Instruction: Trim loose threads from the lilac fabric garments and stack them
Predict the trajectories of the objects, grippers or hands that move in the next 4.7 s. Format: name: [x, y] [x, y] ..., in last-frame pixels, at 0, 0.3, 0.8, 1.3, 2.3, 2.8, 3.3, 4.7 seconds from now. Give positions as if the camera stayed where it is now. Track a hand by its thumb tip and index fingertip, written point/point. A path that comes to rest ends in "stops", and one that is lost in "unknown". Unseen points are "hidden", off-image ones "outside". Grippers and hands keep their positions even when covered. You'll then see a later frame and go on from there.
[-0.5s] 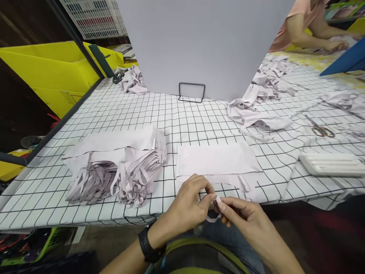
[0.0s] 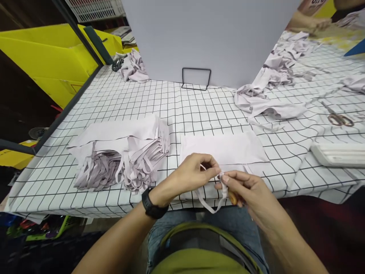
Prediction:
left hand: [223, 172]/[220, 179] [202, 169]/[206, 167] [203, 163]/[203, 167] [205, 161]/[208, 164] [205, 162]/[205, 170] [205, 161]/[204, 170] [205, 165]/[204, 174] [185, 140]/[187, 141]
right hand: [220, 177]/[218, 184] [219, 176]/[220, 186] [213, 163]/[215, 175] [212, 161]/[214, 173] [208, 163]/[217, 173] [210, 161]/[218, 170] [211, 162]/[219, 173] unknown

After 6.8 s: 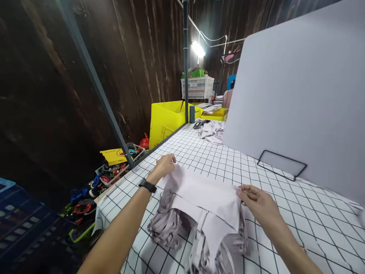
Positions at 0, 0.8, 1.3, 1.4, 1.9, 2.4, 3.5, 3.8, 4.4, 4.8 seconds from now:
lilac strappy garment: [204, 199] [202, 197] [198, 190] stops
left hand: [170, 169]/[176, 165] [161, 205]/[165, 205] unknown
right hand: [238, 190]/[238, 194] [214, 221]/[208, 202] [232, 237]/[222, 216] [267, 239]/[256, 222] outside outside outside unknown

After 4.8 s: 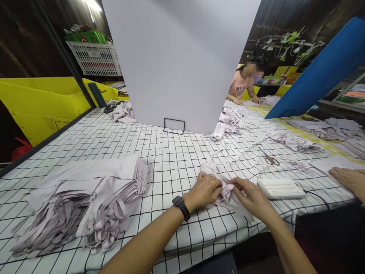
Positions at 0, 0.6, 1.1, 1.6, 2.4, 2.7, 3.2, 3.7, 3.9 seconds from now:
lilac strappy garment: [226, 190] [226, 193] [204, 217] [193, 222] [165, 224] [173, 210] [208, 202] [219, 201] [221, 196]
left hand: [221, 188]/[218, 192] [206, 181]/[191, 186] [190, 171]/[182, 175] [175, 164]/[166, 169] [203, 148]/[194, 157] [186, 166]/[189, 162] [199, 191]/[198, 182] [191, 166]/[189, 166] [191, 160]/[192, 159]
right hand: [232, 186]/[229, 188] [255, 170]/[250, 170] [231, 201]/[245, 208] [225, 180]/[227, 189] [194, 183]/[179, 185] [212, 154]/[203, 152] [233, 156]/[228, 155] [251, 164]/[247, 158] [247, 162]/[238, 155]

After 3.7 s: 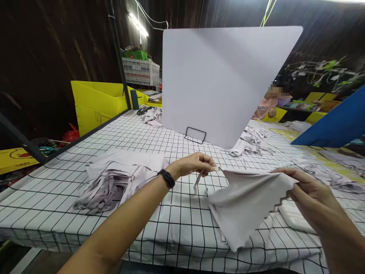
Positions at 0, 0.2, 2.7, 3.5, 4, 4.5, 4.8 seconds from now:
lilac strappy garment: [245, 202] [245, 200] outside [216, 198] [225, 198] [245, 239] [211, 202]
left hand: [218, 170]/[214, 171] [215, 167]/[216, 166] [205, 246]/[190, 254] [193, 172]/[185, 178] [187, 172]/[188, 177] [184, 187]/[187, 189] [179, 177]/[181, 179]
right hand: [276, 180]/[272, 176] [273, 178]/[263, 171] outside/[358, 266] [246, 188]/[245, 191] [263, 192]/[264, 186] [303, 234]/[301, 222] [241, 189]/[238, 184]

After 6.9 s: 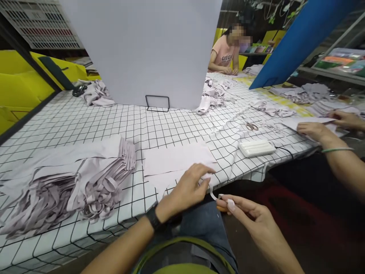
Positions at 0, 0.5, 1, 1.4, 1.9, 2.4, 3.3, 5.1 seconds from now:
lilac strappy garment: [178, 163] [180, 157] [180, 156] [177, 157] [177, 156] [179, 155] [182, 159] [180, 165]
small orange-handled tool: [221, 208] [214, 195] [206, 177] [204, 170] [205, 167] [205, 168] hidden hidden
left hand: [210, 177]/[218, 174] [193, 172]/[197, 169] [194, 165]/[195, 170] [195, 163]/[195, 169] [195, 163]/[196, 168] [194, 165]/[195, 171] [185, 172]/[191, 167] [164, 188]/[167, 183]
right hand: [226, 202]/[219, 196] [208, 182]/[206, 185] [198, 161]/[201, 173] [197, 156]/[201, 168] [196, 153]/[202, 166] [195, 155]/[205, 169] [207, 195]/[211, 200] unknown

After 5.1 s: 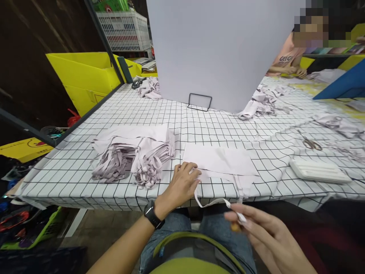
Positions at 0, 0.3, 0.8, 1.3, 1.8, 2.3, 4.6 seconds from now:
lilac strappy garment: [219, 164] [218, 161] [219, 162] [218, 158] [217, 157] [218, 158] [122, 149]
small orange-handled tool: hidden [223, 203] [217, 188] [214, 174] [213, 173] [216, 174] hidden
left hand: [200, 182]/[203, 178] [208, 186]/[215, 184] [204, 168]/[204, 169] [203, 164]/[204, 169] [204, 166]/[204, 172] [202, 166]/[203, 173] outside

